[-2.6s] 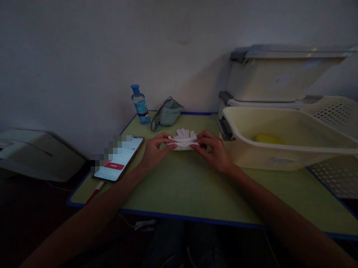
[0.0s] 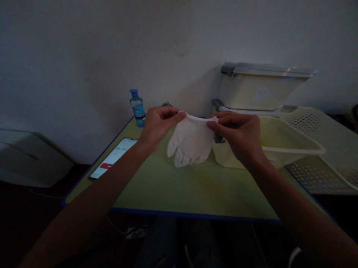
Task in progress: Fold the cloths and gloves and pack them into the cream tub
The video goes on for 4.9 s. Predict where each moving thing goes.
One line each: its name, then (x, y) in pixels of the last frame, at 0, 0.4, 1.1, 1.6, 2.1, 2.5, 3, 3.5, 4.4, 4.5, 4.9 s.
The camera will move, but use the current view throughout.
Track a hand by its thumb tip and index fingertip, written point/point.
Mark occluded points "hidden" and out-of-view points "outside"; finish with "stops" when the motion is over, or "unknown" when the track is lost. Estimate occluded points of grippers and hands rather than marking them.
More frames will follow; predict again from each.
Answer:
white glove: (192, 140) (193, 140) (186, 153) (179, 147) (179, 159) (178, 156) (182, 162) (182, 156) stops
white glove: (192, 142) (195, 142) (184, 157) (178, 149) (178, 160) (178, 158) (181, 162) (180, 157) stops
left hand: (190, 112)/(183, 113) (189, 118)/(185, 105) (181, 118)/(180, 112) (168, 155)/(172, 155) (168, 177)/(175, 175) (196, 167)/(196, 149) (172, 146)/(176, 142) (166, 144)/(168, 137) (167, 145)/(168, 143) stops
right hand: (207, 122)/(211, 125) (208, 125)/(217, 117) (204, 126)/(207, 126) (196, 159)/(189, 160) (201, 177)/(192, 177) (201, 155)/(191, 155) (191, 155)/(188, 156) (176, 180)/(175, 180) stops

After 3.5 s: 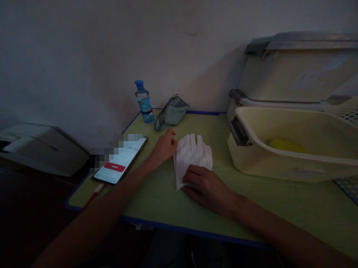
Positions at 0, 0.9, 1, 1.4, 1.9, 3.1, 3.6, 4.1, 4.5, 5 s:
white glove: (192, 158) (192, 158) (192, 158) (191, 159) (193, 160) (198, 151) (203, 141) (201, 119) (192, 163) (192, 167)
white glove: (190, 160) (191, 160) (191, 160) (190, 162) (192, 162) (191, 172) stops
left hand: (174, 142)/(176, 135) (176, 144)/(176, 142) (175, 144)/(176, 142) (175, 146)/(176, 142) (174, 144)/(177, 135) (179, 133)/(177, 131) (196, 118)/(188, 110) (188, 111)/(187, 107) (171, 176)/(176, 180) (174, 189)/(178, 192)
right hand: (185, 187)/(184, 186) (186, 186)/(185, 188) (186, 186)/(186, 188) (183, 186)/(184, 189) (184, 187)/(183, 189) (213, 151)/(200, 146) (218, 108)/(211, 108) (218, 122)/(214, 126) (198, 190)/(198, 196) (207, 198)/(201, 201)

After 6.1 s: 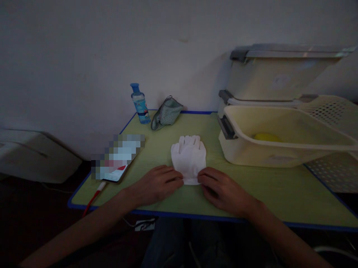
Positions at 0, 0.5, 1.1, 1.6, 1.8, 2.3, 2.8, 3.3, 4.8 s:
white glove: (189, 159) (190, 154) (197, 134) (220, 147) (219, 141) (215, 145) (208, 135) (200, 124) (181, 160)
white glove: (189, 162) (190, 157) (197, 136) (219, 149) (218, 142) (215, 148) (208, 137) (198, 127) (181, 162)
left hand: (178, 183)/(181, 184) (184, 172)/(184, 172) (190, 123)/(190, 123) (200, 124)/(193, 115) (201, 124)/(192, 112) (201, 117)/(192, 115) (198, 106)/(189, 105) (190, 90)/(192, 76) (203, 178)/(204, 158)
right hand: (204, 185)/(198, 188) (206, 169)/(203, 173) (218, 129)/(217, 130) (232, 114)/(235, 114) (235, 112)/(240, 113) (231, 119)/(239, 118) (233, 111)/(243, 113) (226, 98)/(224, 88) (210, 181)/(205, 183)

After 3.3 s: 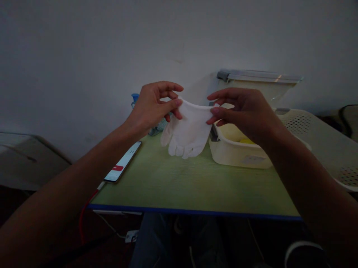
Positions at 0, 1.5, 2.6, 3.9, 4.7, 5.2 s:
white glove: (189, 130) (175, 162) (183, 155) (184, 155) (185, 163) (185, 162)
white glove: (188, 132) (175, 164) (182, 156) (183, 156) (185, 164) (185, 163)
left hand: (182, 103)/(183, 93) (193, 178)/(195, 161) (168, 140)/(167, 141) (169, 148)/(169, 147) (174, 146)/(176, 147) (174, 144)/(172, 142)
right hand: (208, 111)/(206, 103) (200, 180)/(195, 182) (189, 166)/(187, 171) (184, 176)/(187, 178) (187, 191)/(191, 195) (187, 192)/(190, 195)

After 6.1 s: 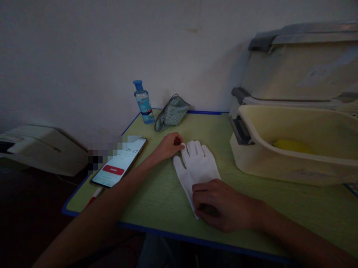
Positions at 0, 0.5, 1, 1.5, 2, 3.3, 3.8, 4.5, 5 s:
white glove: (197, 169) (195, 169) (195, 174) (195, 174) (195, 174) (192, 175) (192, 176) stops
white glove: (197, 170) (195, 170) (194, 176) (194, 175) (194, 175) (191, 177) (191, 177) stops
left hand: (183, 146)/(182, 143) (177, 145)/(181, 143) (190, 144)/(190, 147) (186, 145)/(188, 147) (187, 149)/(185, 147) (188, 144)/(189, 145) (190, 148)/(189, 148) (186, 146)/(192, 148) (194, 148)/(194, 150)
right hand: (200, 211)/(205, 217) (201, 211)/(204, 217) (199, 222)/(202, 226) (199, 223)/(203, 227) (198, 222)/(201, 226) (197, 226)/(200, 229) (197, 225)/(199, 230) (197, 233)/(200, 235) (196, 233)/(198, 236)

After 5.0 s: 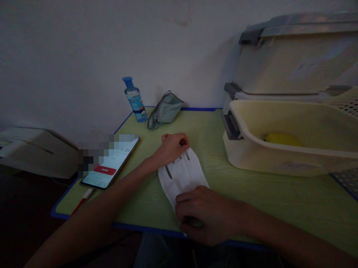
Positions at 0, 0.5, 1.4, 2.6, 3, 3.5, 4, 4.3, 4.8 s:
white glove: (183, 175) (183, 176) (182, 175) (186, 170) (189, 166) (192, 164) (189, 164) (186, 167) (188, 164)
white glove: (183, 176) (183, 177) (181, 177) (186, 172) (188, 168) (192, 165) (189, 166) (186, 168) (188, 165)
left hand: (187, 145)/(188, 147) (186, 150)/(184, 150) (188, 145)/(187, 145) (203, 158)/(203, 141) (186, 148)/(181, 133) (196, 176)/(198, 153) (183, 149)/(180, 136) (170, 140)/(160, 150) (176, 155)/(171, 147)
right hand: (188, 228)/(190, 231) (187, 229)/(189, 231) (185, 231)/(188, 233) (182, 206)/(186, 205) (201, 183)/(210, 183) (203, 181)/(206, 181) (202, 196)/(196, 189) (197, 201)/(186, 188) (186, 198)/(180, 167)

